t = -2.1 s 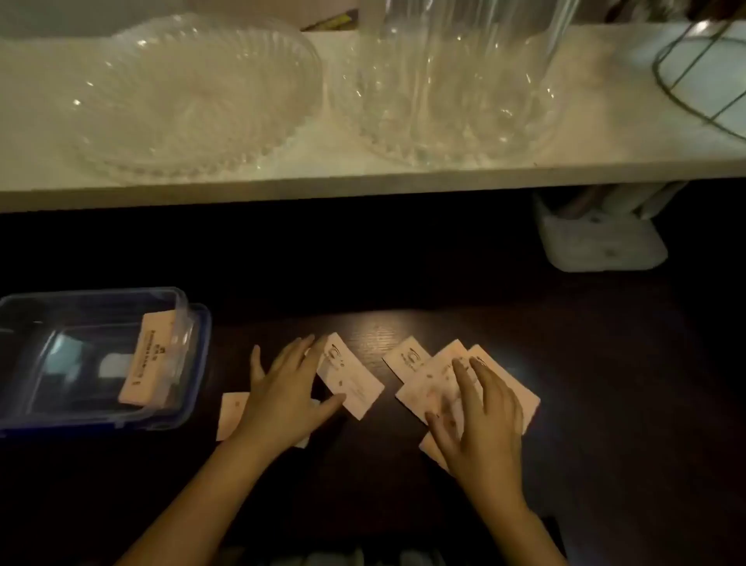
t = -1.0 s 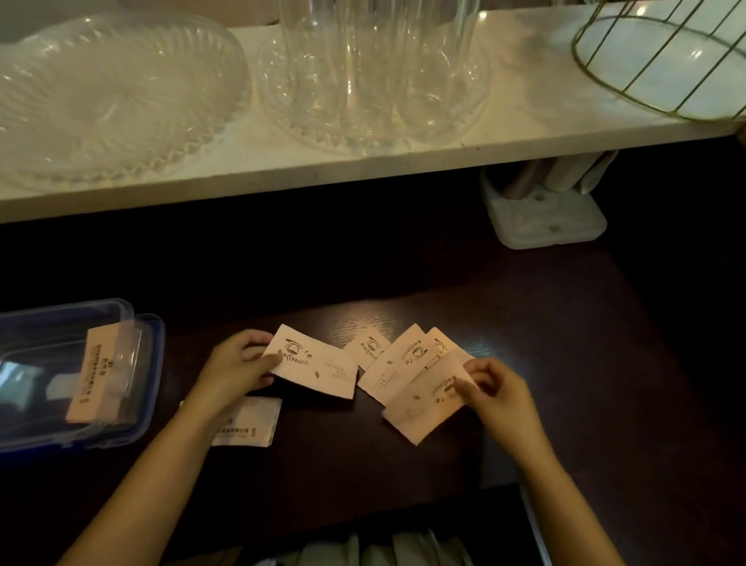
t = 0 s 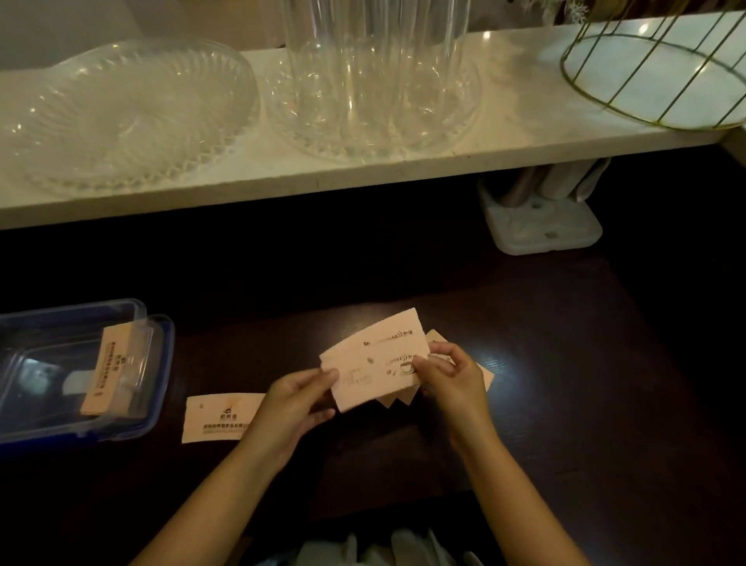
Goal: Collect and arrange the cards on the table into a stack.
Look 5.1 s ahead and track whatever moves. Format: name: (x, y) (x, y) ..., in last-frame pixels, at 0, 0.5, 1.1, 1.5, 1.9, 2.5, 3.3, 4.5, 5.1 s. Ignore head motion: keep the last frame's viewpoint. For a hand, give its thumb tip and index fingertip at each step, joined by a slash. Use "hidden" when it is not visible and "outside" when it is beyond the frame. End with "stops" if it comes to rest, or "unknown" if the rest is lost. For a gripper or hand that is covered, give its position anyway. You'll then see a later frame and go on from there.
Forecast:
pink printed card: (373, 337) (300, 335) (294, 343) (304, 324) (336, 327) (307, 324) (269, 319) (311, 316) (366, 381)
pink printed card: (379, 371) (314, 364) (307, 368) (319, 354) (348, 345) (319, 336) (287, 327) hidden hidden
pink printed card: (395, 366) (395, 366) (390, 381) (438, 344) (350, 380) (329, 369) (297, 344) hidden hidden
pink printed card: (466, 365) (466, 365) (466, 365) (466, 365) (466, 365) (451, 382) (316, 354) hidden hidden
pink printed card: (370, 349) (370, 349) (370, 349) (370, 349) (370, 349) (370, 349) (388, 366) (355, 350) hidden
left hand: (338, 372)/(347, 369) (275, 375)/(280, 363) (270, 380)/(273, 370) (286, 367)/(289, 357) (315, 373)/(316, 362) (297, 371)/(295, 360) (271, 369)/(267, 354) (325, 372)/(308, 346) (338, 393)/(336, 364)
right hand: (414, 359)/(421, 351) (442, 353)/(460, 332) (410, 353)/(424, 322) (474, 341)/(471, 338) (395, 358)/(398, 357) (462, 373)/(473, 379) (398, 373)/(422, 355) (359, 372)/(353, 369) (402, 386)/(394, 344)

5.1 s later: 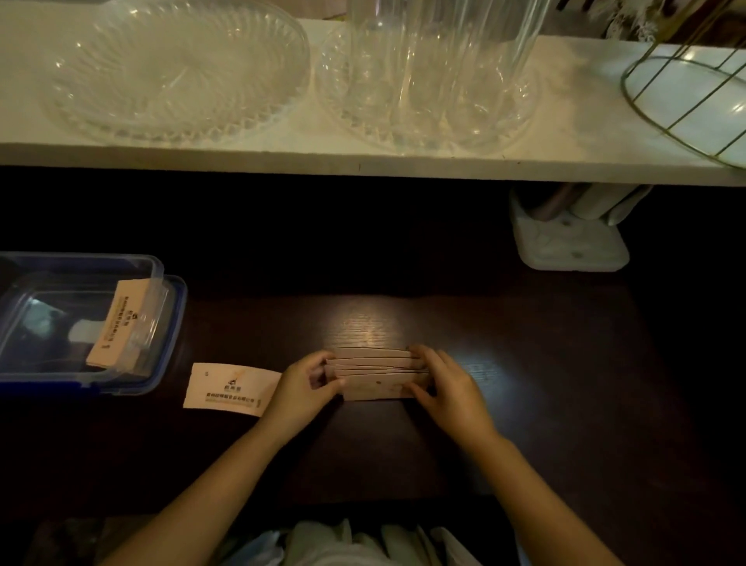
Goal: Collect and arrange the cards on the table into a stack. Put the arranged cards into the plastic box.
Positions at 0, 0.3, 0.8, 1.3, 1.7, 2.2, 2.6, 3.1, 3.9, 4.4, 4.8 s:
pink printed card: (375, 373) (380, 377) (381, 377) (369, 355) (364, 390) (383, 373) (383, 369) (305, 371) (243, 391) (247, 386) (262, 379)
small stack of pink cards: (233, 389) (233, 389) (233, 389) (233, 389) (233, 389) (233, 389) (233, 389) (233, 389) (177, 400) (145, 407) (161, 388)
left hand: (346, 381)/(348, 352) (342, 354)/(351, 356) (346, 361)/(364, 353) (389, 350)/(400, 354) (376, 395)/(386, 401) (338, 346)/(358, 348) (349, 352)/(347, 343) (258, 367)/(253, 343) (201, 383)/(195, 369) (210, 396)/(212, 365) (223, 360)/(226, 350)
right hand: (410, 384)/(409, 342) (404, 392)/(411, 363) (408, 391)/(416, 351) (396, 388)/(398, 353) (410, 371)/(408, 316) (413, 384)/(414, 363) (409, 385)/(418, 347) (340, 373)/(349, 364) (274, 390)/(296, 377) (266, 397)/(282, 370) (289, 397)/(295, 349)

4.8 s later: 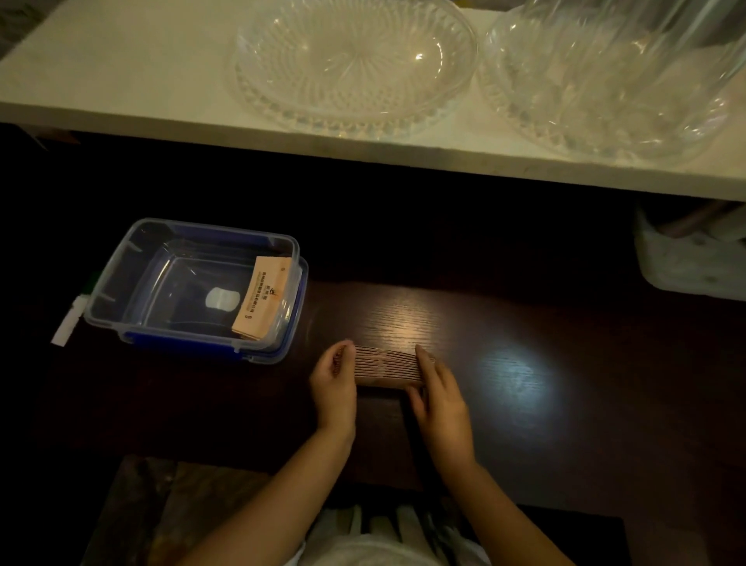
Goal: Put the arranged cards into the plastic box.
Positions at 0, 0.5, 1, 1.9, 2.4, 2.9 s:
pink printed card: (386, 366) (379, 368) (378, 368) (280, 305) (208, 281) (233, 294)
left hand: (352, 344)/(351, 334) (341, 355)/(338, 332) (356, 389)/(342, 337) (263, 309)/(263, 296) (200, 275)/(200, 264) (224, 285)/(230, 279)
right hand: (408, 388)/(419, 343) (407, 385)/(425, 344) (410, 382)/(418, 343) (297, 337)/(303, 332) (244, 311)/(251, 258) (254, 321)/(266, 278)

